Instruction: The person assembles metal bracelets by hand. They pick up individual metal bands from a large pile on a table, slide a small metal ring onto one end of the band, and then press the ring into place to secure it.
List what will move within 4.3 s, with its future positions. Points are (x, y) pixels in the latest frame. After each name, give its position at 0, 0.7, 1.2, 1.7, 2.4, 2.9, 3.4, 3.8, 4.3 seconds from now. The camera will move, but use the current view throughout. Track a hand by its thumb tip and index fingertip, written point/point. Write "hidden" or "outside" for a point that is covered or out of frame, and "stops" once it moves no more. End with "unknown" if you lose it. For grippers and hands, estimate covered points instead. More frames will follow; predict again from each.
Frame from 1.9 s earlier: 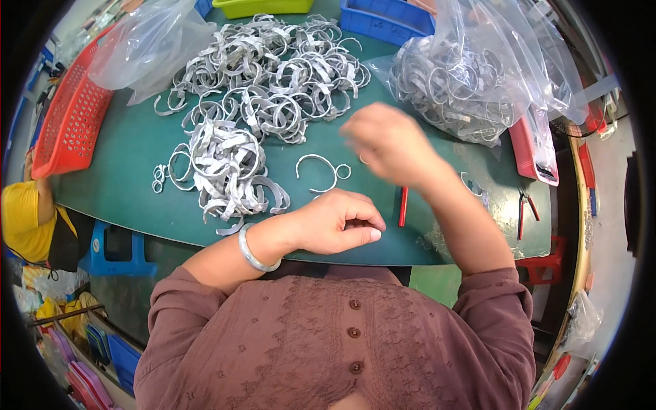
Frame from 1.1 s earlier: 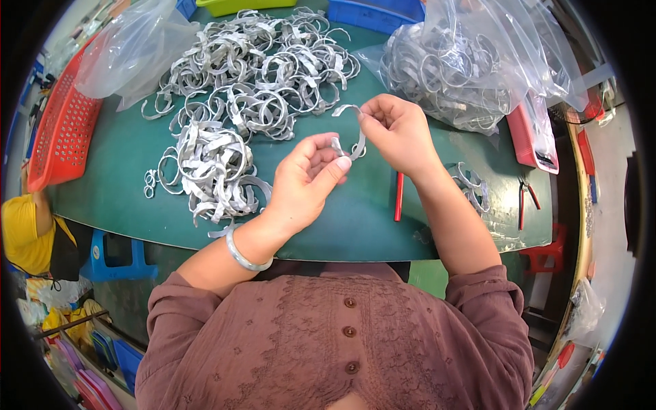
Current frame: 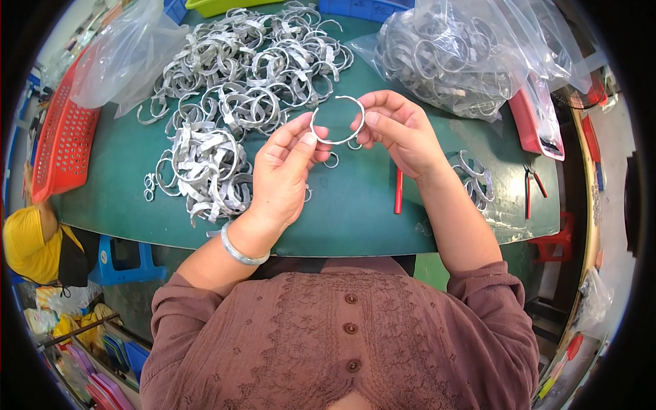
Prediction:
right hand: (371, 113)/(362, 105) (367, 116)/(358, 108) (370, 118)/(362, 108) (367, 121)/(362, 108) (367, 121)/(357, 108) (367, 120)/(358, 104) (367, 122)/(361, 100) (369, 123)/(363, 97) (369, 128)/(357, 110)

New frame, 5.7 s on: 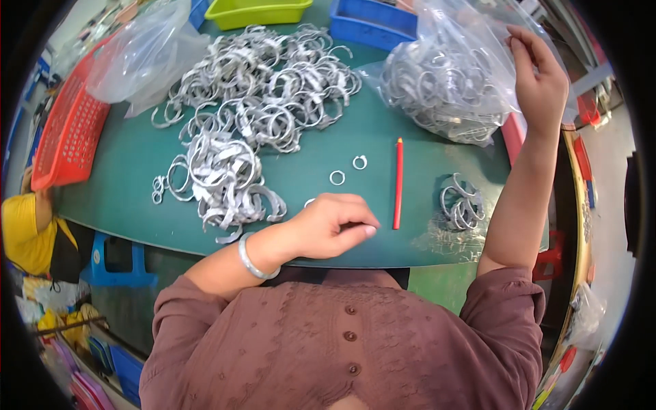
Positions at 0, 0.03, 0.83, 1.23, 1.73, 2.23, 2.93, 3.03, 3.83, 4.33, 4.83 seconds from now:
open silver metal bracelet band: hidden hidden (268, 193) (284, 176) (291, 153) (298, 135) (310, 134) (309, 132) (305, 162) (349, 134) (349, 146)
tangled bunch of silver bracelet bands: (226, 180) (226, 180) (226, 180) (220, 185) (230, 178) (235, 174) (239, 170) (240, 168) (245, 159) stops
left hand: (360, 226)/(365, 222) (361, 235)/(366, 232) (359, 273)/(357, 263) (360, 271)/(358, 261) (359, 277)/(357, 269) (359, 271)/(357, 263) (361, 267)/(360, 258) (360, 266)/(361, 258) (360, 247)/(363, 241) (341, 186)/(337, 167) (323, 161)/(331, 146)
right hand: (500, 38)/(495, 22) (489, 37)/(485, 20) (292, 200)/(292, 192) (305, 176)/(302, 169) (318, 157)/(312, 154) (324, 138)/(319, 134) (315, 128)/(322, 126) (310, 125)/(315, 121) (321, 142)/(321, 138) (369, 105)/(356, 112) (383, 132)/(367, 133)

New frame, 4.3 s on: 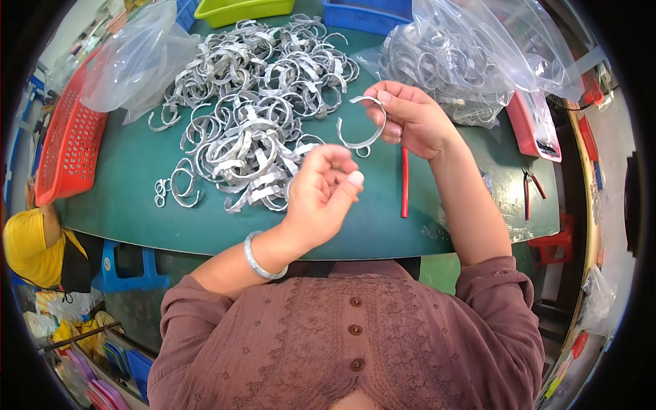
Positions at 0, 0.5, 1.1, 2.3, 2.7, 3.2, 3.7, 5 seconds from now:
open silver metal bracelet band: (362, 122) (363, 135) (357, 133) (354, 131) (349, 134) (352, 132) (352, 129) (355, 142)
left hand: (355, 176)/(350, 157) (336, 151)/(343, 135) (320, 137)/(336, 123) (330, 132)/(336, 116) unknown
right hand: (382, 92)/(368, 99) (397, 120)/(381, 121) (391, 124)/(378, 125) (383, 131)/(368, 125) (380, 131)/(363, 127) (381, 130)/(366, 126) (386, 131)/(373, 125) (379, 129)/(367, 133)

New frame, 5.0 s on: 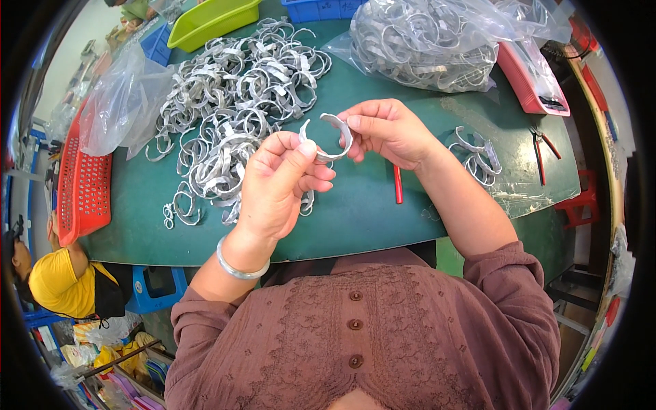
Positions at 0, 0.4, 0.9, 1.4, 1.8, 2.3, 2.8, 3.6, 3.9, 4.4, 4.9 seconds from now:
open silver metal bracelet band: (326, 137) (338, 147) (339, 146) (330, 132) (328, 135) (328, 135) (324, 132) hidden hidden hidden hidden
open silver metal bracelet band: hidden hidden hidden hidden hidden hidden hidden (281, 162) (294, 158) (297, 154) (295, 165)
left hand: (304, 143)/(306, 144) (331, 166)/(324, 162) (336, 171)/(328, 164) (315, 163)/(312, 140) (309, 163)/(292, 121) (307, 165)/(284, 117) (297, 163)/(276, 119) (221, 177)/(215, 155) (227, 181)/(223, 163) (241, 181)/(237, 164) (244, 182)/(243, 164)
right hand: (351, 118)/(341, 124) (347, 126)/(339, 125) (346, 127)/(340, 125) (357, 110)/(340, 106) (357, 119)/(340, 102) (361, 119)/(340, 102) (359, 142)/(352, 131) (335, 96)/(326, 84) (324, 168)/(318, 162) (328, 162)/(327, 160) (335, 179)/(325, 176)

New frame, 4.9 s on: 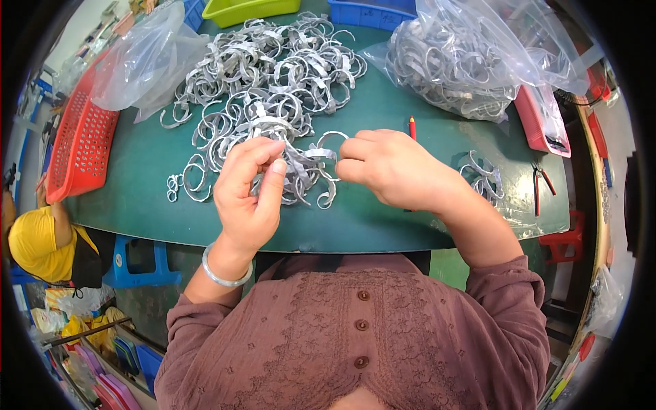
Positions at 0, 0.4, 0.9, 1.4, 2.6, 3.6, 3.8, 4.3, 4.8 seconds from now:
open silver metal bracelet band: (333, 155) (344, 123) (341, 131) (352, 128) (348, 133) (351, 136) (350, 136) (350, 143) (360, 161)
left hand: (276, 162)/(281, 143) (307, 167)/(308, 144) (310, 146)/(318, 137) (309, 138)/(320, 122) (319, 145)/(318, 124) (318, 146)/(318, 120) (318, 146)/(320, 121) (323, 143)/(327, 133) (333, 157)/(339, 155)
right hand: (363, 176)/(355, 171) (357, 156)/(353, 146) (378, 130)/(370, 116) (384, 121)/(370, 112) (378, 126)/(364, 120) (381, 127)/(366, 121) (380, 127)/(367, 121) (378, 134)/(364, 122) (384, 146)/(371, 140)

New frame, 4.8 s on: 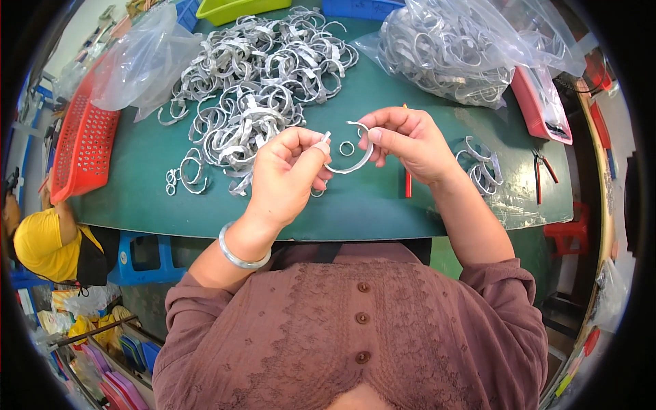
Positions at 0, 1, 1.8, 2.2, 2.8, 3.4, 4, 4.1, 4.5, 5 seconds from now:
open silver metal bracelet band: (347, 147) (363, 167) (367, 179) (367, 179) (366, 166) (362, 162) (361, 166) (360, 167) (364, 159) (363, 158)
left hand: (322, 144)/(328, 143) (355, 174)/(353, 161) (353, 175)/(357, 168) (353, 176)/(356, 168) (339, 163)/(351, 154) (330, 154)/(346, 146) (331, 152)/(346, 152) (330, 151)/(345, 152) (330, 159)/(346, 146) (337, 167)/(344, 142)
right hand: (373, 132)/(361, 126) (372, 161)/(364, 142) (368, 163)/(363, 160) (366, 164)/(364, 159) (387, 141)/(380, 133) (391, 157)/(383, 139) (390, 167)/(383, 145) (389, 166)/(382, 145) (394, 150)/(385, 139) (392, 150)/(382, 137)

